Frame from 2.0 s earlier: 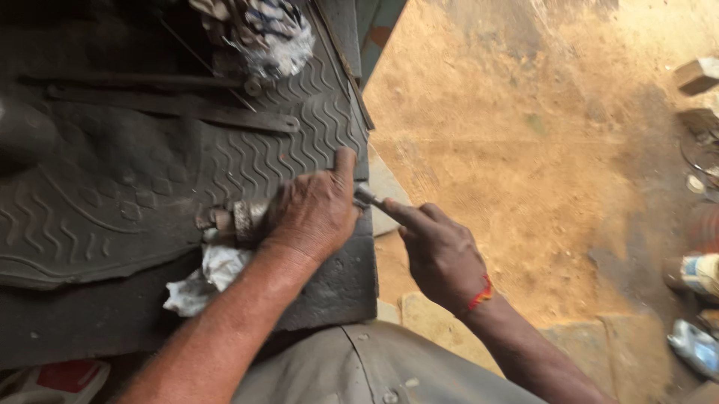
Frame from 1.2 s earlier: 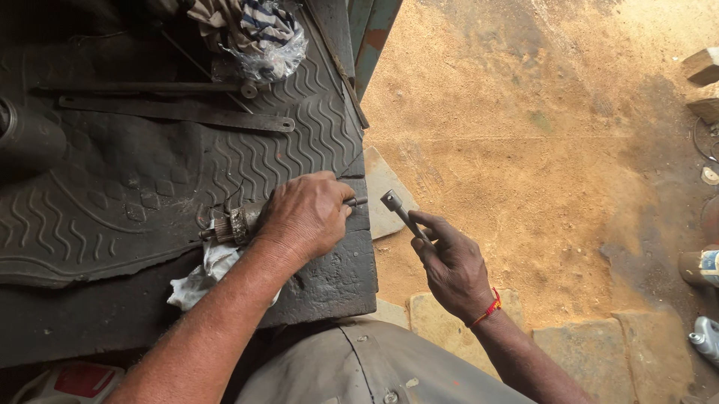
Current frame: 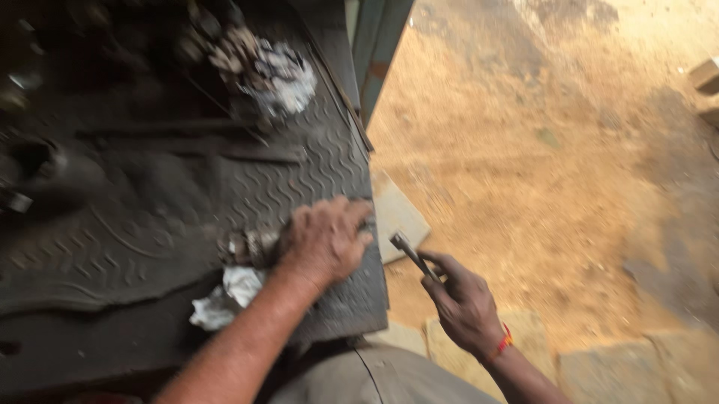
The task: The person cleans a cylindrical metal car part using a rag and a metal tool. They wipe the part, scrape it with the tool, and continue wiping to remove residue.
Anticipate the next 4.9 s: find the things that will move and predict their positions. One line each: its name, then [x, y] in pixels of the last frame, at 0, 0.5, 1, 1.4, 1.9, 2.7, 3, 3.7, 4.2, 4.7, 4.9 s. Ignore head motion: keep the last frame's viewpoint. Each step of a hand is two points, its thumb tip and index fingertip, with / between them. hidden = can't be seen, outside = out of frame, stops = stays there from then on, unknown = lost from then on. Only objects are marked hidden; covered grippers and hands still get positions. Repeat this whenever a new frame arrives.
cylindrical metal motor armature: [275, 242] [280, 219] [88, 214] [98, 227] [119, 231] [255, 183] [253, 193] [262, 208] [267, 210] stops
metal socket wrench bar: [427, 270] [414, 256] [201, 217] [171, 218] stops
flat dark hacksaw blade: [202, 147] [202, 147] [202, 147] [188, 151] [225, 188] [343, 193] [333, 186] [295, 184] [302, 180] [281, 176] [291, 179]
left hand: [370, 241]/[369, 212] [333, 176]/[334, 162] [34, 171]/[76, 160] [104, 219]/[31, 173] [79, 200]/[87, 195] [201, 170]/[212, 169] [205, 217]/[222, 212] [280, 227]/[269, 177] [281, 226]/[272, 175] stops
right hand: [425, 278]/[423, 255] [406, 269]/[403, 240] [211, 218]/[197, 199] [257, 191]/[257, 167] [258, 218]/[262, 208] [340, 238]/[338, 230] [339, 225]/[338, 213] [316, 225]/[326, 179] [327, 209]/[328, 167] [312, 217]/[310, 177] [321, 217]/[315, 175]

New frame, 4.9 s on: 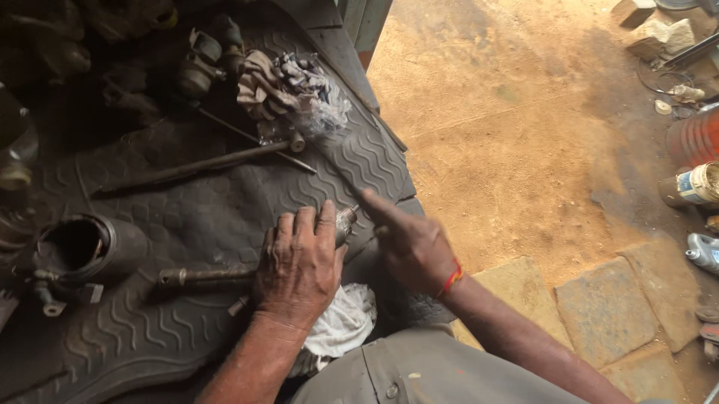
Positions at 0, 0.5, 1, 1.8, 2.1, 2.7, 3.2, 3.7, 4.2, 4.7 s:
cylindrical metal motor armature: [326, 235] [323, 236] [323, 237] [324, 239] [323, 240] [330, 237] [326, 235] [324, 233] [328, 242] [330, 252]
flat dark hacksaw blade: [368, 208] [356, 207] [349, 210] [352, 211] [352, 214] [376, 204] [374, 201] [379, 200] [382, 211] [387, 217]
left hand: [345, 252]/[327, 202] [347, 248]/[318, 200] [346, 248]/[324, 206] [346, 248]/[327, 204] [341, 243]/[328, 204] [352, 259]/[332, 206] [339, 248]/[321, 201] [340, 256]/[318, 204] [342, 261]/[324, 210] [348, 262]/[333, 216]
right hand: [383, 233]/[369, 193] [373, 240]/[361, 195] [372, 242]/[356, 197] [374, 239]/[359, 196] [374, 240]/[360, 198] [392, 232]/[380, 192] [388, 234]/[380, 187] [389, 229]/[380, 187] [393, 235]/[381, 192] [399, 241]/[384, 197]

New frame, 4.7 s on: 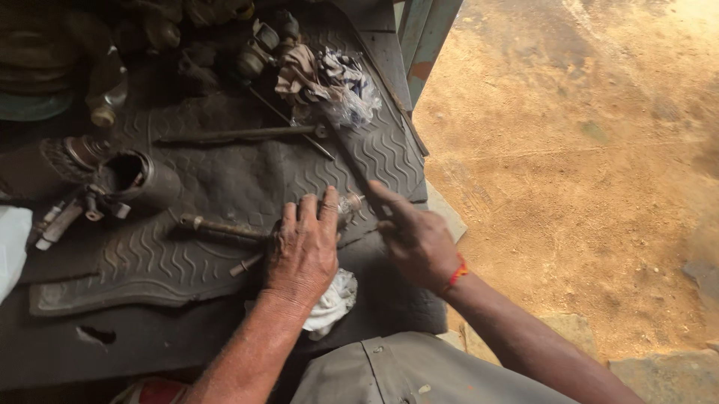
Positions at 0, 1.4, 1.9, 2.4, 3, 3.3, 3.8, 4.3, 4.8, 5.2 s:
flat dark hacksaw blade: [368, 193] [387, 194] [510, 202] [467, 243] [386, 235] [406, 223] [391, 230] [387, 230] [394, 227] [397, 232]
left hand: [334, 233]/[328, 187] [332, 231]/[330, 186] [342, 234]/[334, 185] [337, 232]/[324, 182] [326, 224]/[320, 184] [326, 221]/[322, 180] [324, 224]/[320, 182] [324, 219]/[323, 178] [327, 219]/[323, 180] [345, 232]/[322, 199]
right hand: [380, 222]/[372, 175] [388, 214]/[383, 173] [531, 238]/[493, 186] [433, 203]/[429, 201] [362, 219]/[347, 171] [378, 208]/[367, 163] [367, 216]/[358, 172] [362, 210]/[350, 164] [367, 210]/[360, 165] [372, 215]/[357, 171]

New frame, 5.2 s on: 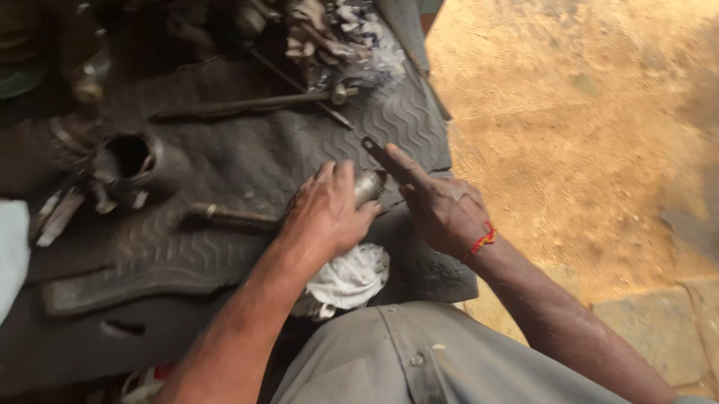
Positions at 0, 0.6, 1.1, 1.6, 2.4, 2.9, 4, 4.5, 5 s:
flat dark hacksaw blade: [434, 208] [429, 204] [458, 206] [428, 233] [438, 220] [439, 219] [440, 222] [428, 224] [420, 232]
left hand: [375, 209]/[347, 174] [371, 210]/[345, 175] [366, 209]/[351, 172] [368, 214]/[345, 172] [365, 211]/[345, 175] [355, 204]/[342, 172] [349, 196]/[345, 164] [367, 209]/[349, 167] [357, 205]/[349, 170]
right hand: [405, 190]/[389, 143] [404, 196]/[387, 150] [428, 185]/[421, 135] [397, 195]/[390, 148] [406, 183]/[393, 139] [405, 182]/[394, 136] [405, 185]/[393, 138] [400, 190]/[393, 142] [393, 196]/[383, 149]

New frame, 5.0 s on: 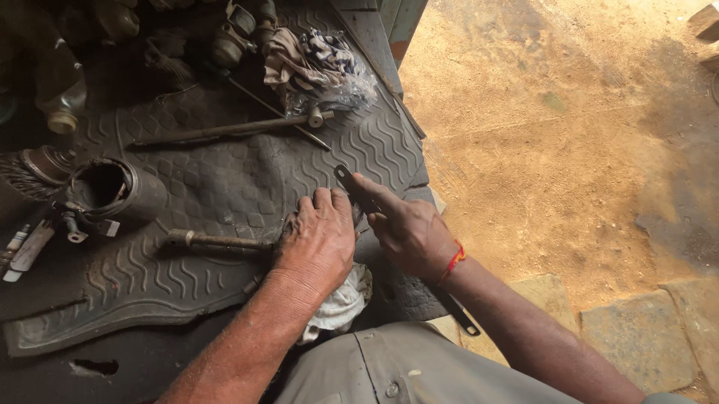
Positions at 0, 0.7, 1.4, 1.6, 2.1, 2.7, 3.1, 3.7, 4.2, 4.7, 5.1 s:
cylindrical metal motor armature: [335, 222] [337, 222] [339, 221] [342, 223] [336, 215] [326, 211] [323, 214] [328, 207] stops
flat dark hacksaw blade: [407, 250] [413, 244] [415, 244] [418, 247] [426, 240] [399, 237] [397, 232] [415, 228] [413, 227] [402, 230] [403, 231]
left hand: [344, 227]/[334, 194] [341, 227]/[335, 197] [342, 226]/[333, 192] [345, 226]/[337, 193] [352, 239]/[337, 192] [347, 223]/[333, 175] [341, 219]/[328, 176] stops
right hand: [378, 217]/[365, 172] [379, 212]/[363, 166] [382, 215]/[370, 168] [380, 212]/[365, 166] [399, 202]/[393, 153] [372, 202]/[357, 155] [366, 201]/[353, 152] [377, 190]/[360, 144] [381, 196]/[370, 152] [371, 195]/[358, 149] [376, 198]/[364, 153]

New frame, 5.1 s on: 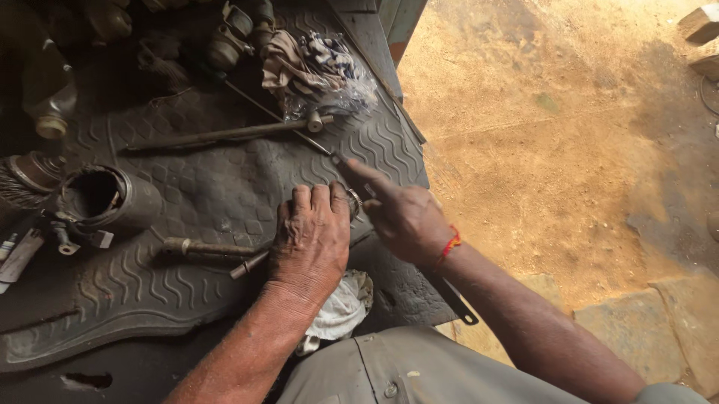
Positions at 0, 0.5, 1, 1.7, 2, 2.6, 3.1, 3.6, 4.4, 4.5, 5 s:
flat dark hacksaw blade: [402, 239] [418, 240] [404, 249] [419, 243] [414, 247] [414, 246] [415, 250] [417, 243] [409, 233] [401, 235] [397, 239]
left hand: [335, 223]/[331, 184] [354, 235]/[335, 182] [348, 233]/[332, 185] [334, 226]/[334, 186] [338, 224]/[335, 186] [339, 229]/[338, 186] [341, 226]/[339, 187] [350, 237]/[330, 182] [334, 220]/[322, 181] [326, 216]/[322, 180] [324, 217]/[321, 179]
right hand: [374, 205]/[363, 160] [392, 201]/[391, 153] [378, 214]/[366, 165] [383, 206]/[372, 160] [372, 207]/[359, 160] [378, 212]/[367, 166] [379, 210]/[368, 165] [390, 206]/[385, 158] [378, 200]/[366, 153] [372, 202]/[360, 155] [368, 204]/[353, 156]

